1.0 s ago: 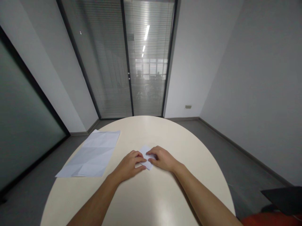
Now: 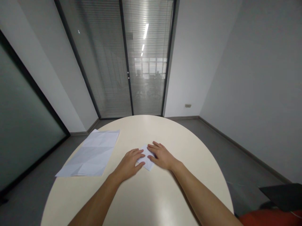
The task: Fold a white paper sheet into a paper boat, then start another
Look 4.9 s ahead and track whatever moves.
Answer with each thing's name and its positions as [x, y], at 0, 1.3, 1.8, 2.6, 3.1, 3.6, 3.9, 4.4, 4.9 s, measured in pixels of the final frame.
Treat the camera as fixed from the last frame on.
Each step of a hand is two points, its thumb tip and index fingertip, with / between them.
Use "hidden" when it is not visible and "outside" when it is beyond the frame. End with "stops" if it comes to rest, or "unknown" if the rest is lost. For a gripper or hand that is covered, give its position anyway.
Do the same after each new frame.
left hand: [143, 163]/[145, 156] [137, 156]/[141, 152] [139, 157]/[142, 156] [141, 159]/[142, 155] [141, 159]/[142, 154] [139, 157]/[141, 155] [139, 157]/[141, 156] [140, 160]/[143, 157] [140, 160]/[143, 156]
right hand: [149, 158]/[146, 148] [146, 165]/[143, 153] [146, 173]/[144, 157] [147, 168]/[144, 156] [147, 166]/[143, 154] [151, 153]/[147, 150] [155, 150]/[151, 147] [155, 149]/[154, 146] [151, 154]/[149, 153]

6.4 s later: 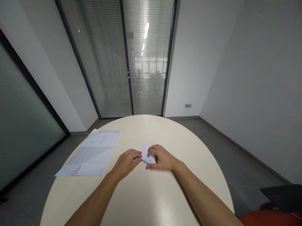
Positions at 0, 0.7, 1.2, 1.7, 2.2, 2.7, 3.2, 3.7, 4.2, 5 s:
small folded white paper: [146, 154] [146, 155] [146, 156] [146, 157] [146, 157] [147, 157] [146, 157] [146, 157] [147, 158] [148, 161]
left hand: [141, 159]/[143, 158] [140, 156]/[140, 158] [138, 155]/[139, 157] [136, 154]/[140, 149] [136, 155]/[142, 146] [136, 155]/[144, 152] [136, 157]/[144, 154] [135, 157]/[144, 154] [136, 157]/[143, 154] [143, 163]/[146, 163]
right hand: [147, 169]/[148, 158] [150, 157]/[149, 156] [151, 151]/[150, 154] [153, 150]/[147, 149] [154, 150]/[149, 144] [155, 151]/[148, 148] [149, 160]/[144, 152] [150, 157]/[145, 151] [154, 154]/[151, 154] [151, 158]/[147, 157]

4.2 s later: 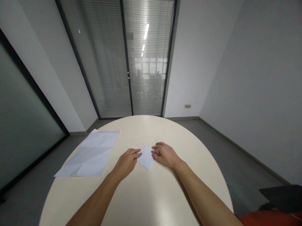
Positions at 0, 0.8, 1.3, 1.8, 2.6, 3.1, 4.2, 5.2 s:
left hand: [136, 157]/[143, 154] [143, 162]/[146, 163] [143, 166]/[146, 161] [144, 168]/[147, 161] [143, 166]/[146, 159] [137, 151]/[139, 148] [134, 158]/[140, 157] [138, 155]/[139, 157]
right hand: [153, 154]/[151, 154] [151, 158]/[147, 157] [155, 151]/[152, 151] [155, 150]/[154, 149] [153, 144]/[153, 146] [150, 151]/[152, 144] [158, 153]/[152, 153] [155, 151]/[153, 153]

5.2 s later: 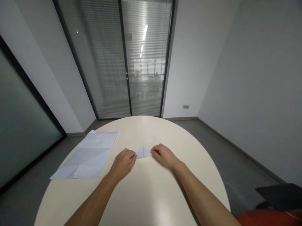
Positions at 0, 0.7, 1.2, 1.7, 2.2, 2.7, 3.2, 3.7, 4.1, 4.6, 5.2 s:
left hand: [136, 155]/[137, 158] [134, 157]/[139, 155] [137, 158]/[140, 156] [139, 163]/[148, 161] [141, 164]/[147, 163] [143, 166]/[148, 163] [143, 163]/[147, 162] [141, 162]/[146, 157] [139, 159]/[142, 156] [139, 159]/[142, 156] [137, 157]/[139, 155]
right hand: [152, 151]/[151, 153] [150, 154]/[146, 151] [148, 157]/[144, 154] [148, 157]/[145, 156] [151, 159]/[149, 159] [152, 159]/[150, 159] [151, 160]/[148, 159] [152, 160]/[149, 159] [150, 160]/[148, 157] [147, 158]/[145, 155] [149, 157]/[147, 154]

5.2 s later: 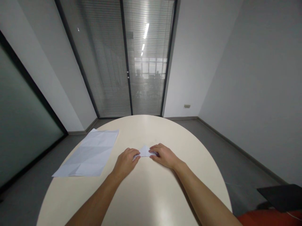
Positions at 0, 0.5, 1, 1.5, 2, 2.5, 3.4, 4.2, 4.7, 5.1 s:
left hand: [139, 156]/[141, 154] [138, 154]/[139, 153] [139, 154]/[141, 150] [138, 152]/[141, 150] [137, 152]/[139, 151] [137, 153]/[138, 153] [141, 159]/[142, 157] [142, 162]/[144, 154] [143, 162]/[144, 158] [142, 161]/[145, 159]
right hand: [151, 157]/[148, 153] [150, 154]/[148, 151] [150, 152]/[147, 149] [150, 149]/[148, 144] [149, 151]/[145, 148] [146, 159]/[144, 159] [147, 161]/[143, 150] [144, 164]/[142, 153] [145, 164]/[144, 156] [146, 163]/[143, 153]

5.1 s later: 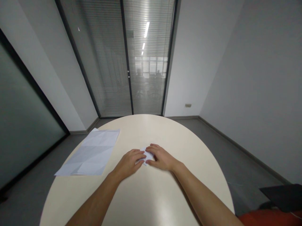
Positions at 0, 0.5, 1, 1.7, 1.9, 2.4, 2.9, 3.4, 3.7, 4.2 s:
left hand: [143, 161]/[146, 158] [144, 163]/[148, 159] [144, 163]/[147, 161] [145, 164]/[146, 159] [144, 161]/[147, 158] [144, 165]/[149, 164] [145, 164]/[149, 165] [144, 163]/[148, 163] [145, 162]/[148, 163] [139, 153]/[139, 145]
right hand: [147, 162]/[144, 152] [150, 156]/[144, 152] [149, 162]/[145, 152] [148, 162]/[145, 151] [148, 161]/[145, 152] [149, 158]/[146, 153] [146, 155]/[147, 151] [148, 153]/[147, 148] [148, 159]/[147, 147] [147, 159]/[147, 147]

